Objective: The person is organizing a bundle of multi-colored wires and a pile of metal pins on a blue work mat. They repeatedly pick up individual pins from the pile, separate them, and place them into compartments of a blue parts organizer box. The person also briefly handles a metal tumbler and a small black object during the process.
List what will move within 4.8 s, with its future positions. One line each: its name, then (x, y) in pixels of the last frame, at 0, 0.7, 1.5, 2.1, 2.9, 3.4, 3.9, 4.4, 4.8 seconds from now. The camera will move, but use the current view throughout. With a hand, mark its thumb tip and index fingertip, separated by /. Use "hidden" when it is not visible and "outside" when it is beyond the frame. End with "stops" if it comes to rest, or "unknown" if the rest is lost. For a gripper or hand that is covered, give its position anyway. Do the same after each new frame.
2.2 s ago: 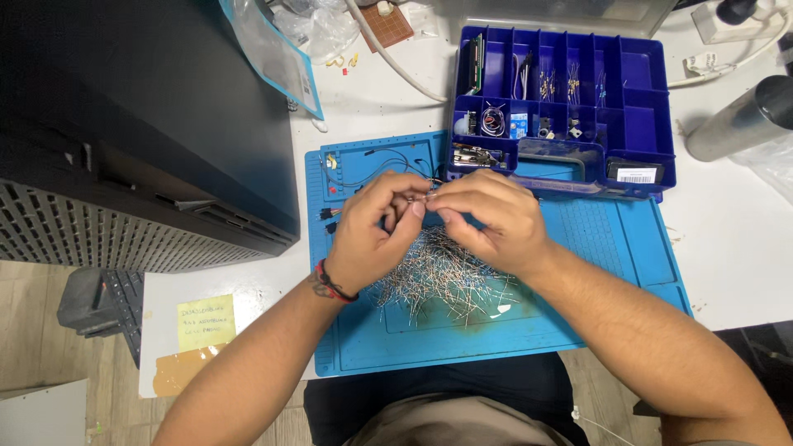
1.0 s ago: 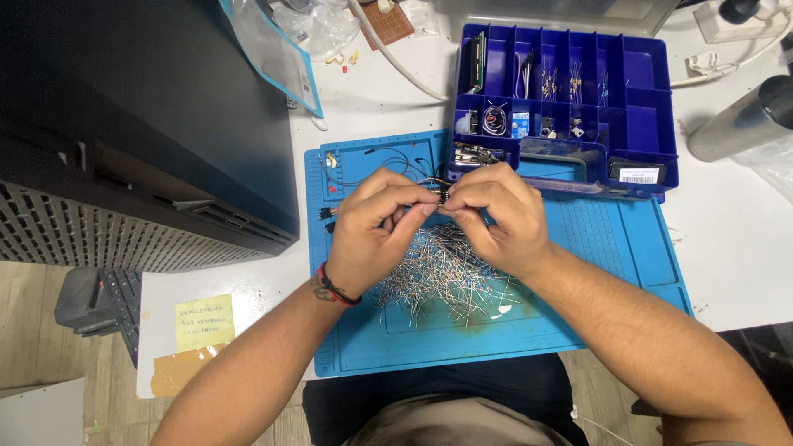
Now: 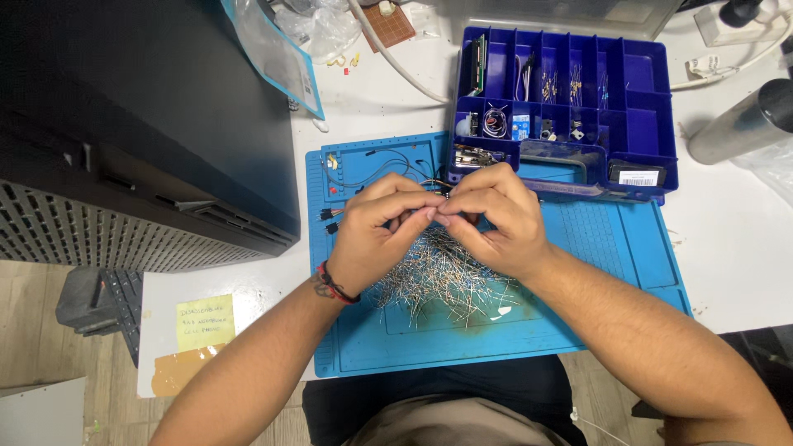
small coiled jumper wire: (437, 209) (436, 210) (435, 204) (432, 198) (437, 206) (436, 205) (432, 203) (422, 198) (434, 204)
left hand: (433, 208)/(442, 199) (430, 204)/(440, 201) (434, 206)/(430, 198) (430, 204)/(430, 189) (429, 204)/(431, 198) (427, 199)/(431, 201) (421, 194)/(425, 196) (420, 195)/(420, 192) (429, 208)/(429, 206)
right hand: (440, 207)/(442, 208) (441, 208)/(442, 213) (431, 218)/(443, 197) (442, 197)/(444, 200) (434, 213)/(448, 206) (435, 203)/(438, 202) (442, 196)/(442, 201) (446, 199)/(456, 193) (437, 201)/(437, 201)

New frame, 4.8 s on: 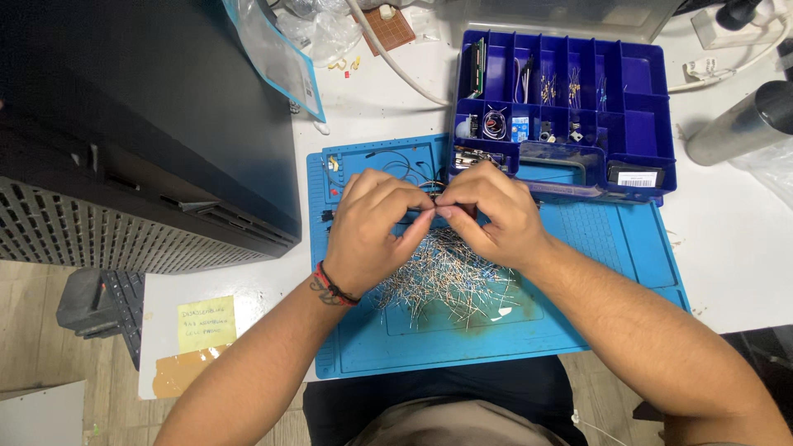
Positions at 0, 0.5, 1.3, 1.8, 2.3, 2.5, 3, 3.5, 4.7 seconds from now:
left hand: (430, 209)/(430, 207) (430, 212)/(431, 209) (428, 202)/(426, 190) (433, 204)/(429, 193) (430, 204)/(432, 194) (430, 201)/(432, 193) (431, 201)/(435, 194) (428, 202)/(433, 194) (433, 213)/(443, 193)
right hand: (438, 202)/(438, 202) (438, 204)/(438, 206) (456, 195)/(456, 182) (429, 217)/(432, 164) (431, 224)/(434, 172) (431, 221)/(436, 164) (430, 224)/(430, 169) (428, 224)/(436, 154) (442, 187)/(438, 178)

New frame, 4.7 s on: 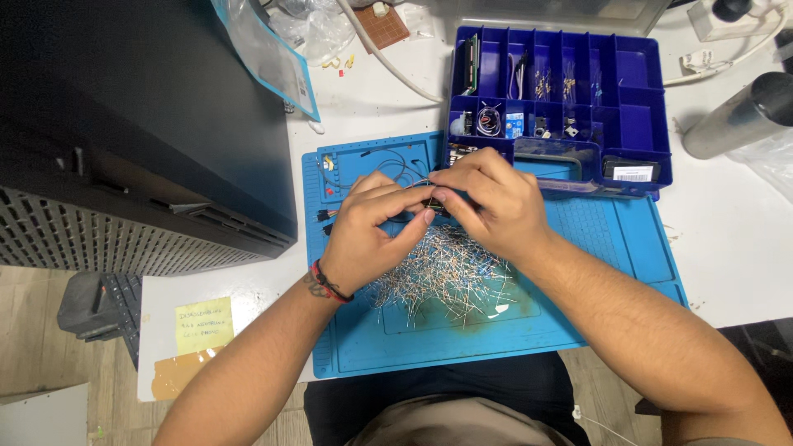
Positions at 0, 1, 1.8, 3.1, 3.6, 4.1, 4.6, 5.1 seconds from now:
metal tumbler: (739, 116) (739, 116) (739, 116) (739, 116) (739, 116) (762, 113) (792, 129) (543, 369)
left hand: (427, 211)/(437, 191) (427, 208)/(437, 189) (422, 194)/(419, 165) (397, 183)/(408, 168) (395, 179)/(403, 166) (399, 180)/(406, 169) (398, 178)/(403, 166) (402, 182)/(409, 172)
right hand: (436, 185)/(431, 176) (434, 186)/(427, 181) (444, 188)/(445, 188) (665, 64)/(700, 21) outside (700, 110)/outside (706, 129)/(776, 109) (470, 396)/(499, 314)

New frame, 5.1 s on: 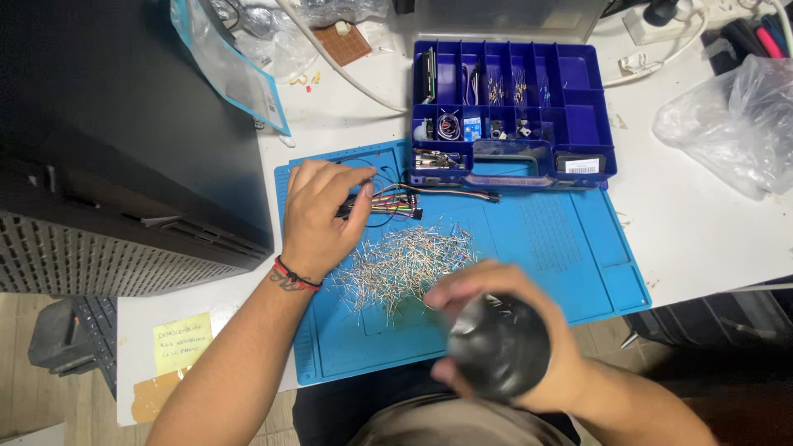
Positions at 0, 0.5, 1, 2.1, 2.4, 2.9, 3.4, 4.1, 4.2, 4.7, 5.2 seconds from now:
metal tumbler: (496, 341) (455, 354) (417, 366) (527, 366) (560, 367) (694, 134) (674, 115) (663, 116) stops
left hand: (367, 186)/(373, 176) (368, 187)/(374, 177) (369, 186)/(375, 176) (368, 186)/(374, 178) (367, 186)/(374, 179) (372, 187)/(379, 180) (373, 186)/(380, 180) (342, 176)/(347, 147) (337, 173)/(341, 145) (377, 204)/(367, 195) (367, 189)/(363, 191)
right hand: (437, 376)/(456, 297) (432, 443)/(419, 431) outside/(420, 438) (458, 440)/(430, 429) (491, 389)/(512, 304) (639, 147)/(675, 117) (627, 120)/(667, 98) unknown

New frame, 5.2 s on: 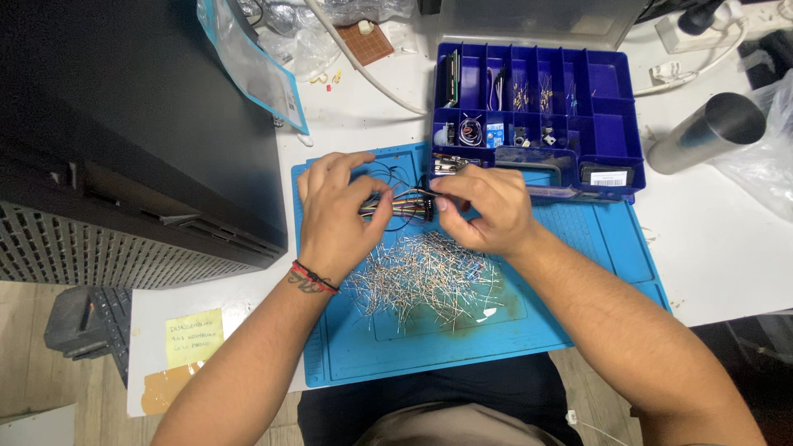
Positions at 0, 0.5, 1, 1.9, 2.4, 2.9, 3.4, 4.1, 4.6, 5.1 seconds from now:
small coiled jumper wire: hidden (410, 185) (422, 195) (411, 198) (413, 200) (416, 198) (410, 200) (414, 192) (477, 123) (466, 126)
left hand: (387, 194)/(383, 195) (379, 185)/(383, 184) (411, 211)/(425, 204) (409, 203)/(409, 191) (408, 201)/(412, 197) (405, 202)/(416, 203) (400, 200)/(406, 199) (403, 198)/(403, 183) (402, 199)/(401, 187) (383, 187)/(385, 171)
right hand: (437, 196)/(432, 185) (431, 187)/(427, 182) (430, 192)/(421, 191) (418, 202)/(412, 203) (414, 204)/(420, 210) (421, 193)/(413, 189) (416, 199)/(414, 205) (428, 190)/(426, 197) (501, 122)/(491, 120) (479, 133)/(472, 131)

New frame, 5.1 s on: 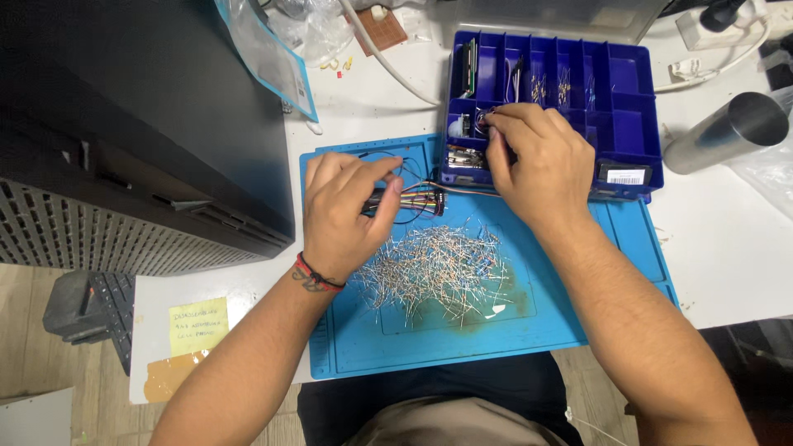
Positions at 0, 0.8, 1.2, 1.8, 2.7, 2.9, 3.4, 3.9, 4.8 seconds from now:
thin dark jumper wire: (389, 164) (389, 164) (389, 164) (389, 164) (377, 160) (363, 129) (442, 205) (469, 228) (446, 198)
left hand: (397, 181)/(399, 164) (371, 170)/(380, 148) (326, 174)/(346, 161) (368, 177)/(362, 174) (357, 176)/(358, 188) (354, 160)/(351, 170) (439, 234)/(440, 224) (466, 283)/(484, 281) (406, 196)/(425, 183)
right hand: (495, 127)/(488, 125) (485, 145)/(481, 106) (478, 148)/(484, 108) (480, 144)/(486, 95) (462, 159)/(460, 129) (462, 160)/(460, 129) (444, 179)/(443, 171) (453, 172)/(462, 171) (470, 218)/(465, 207)

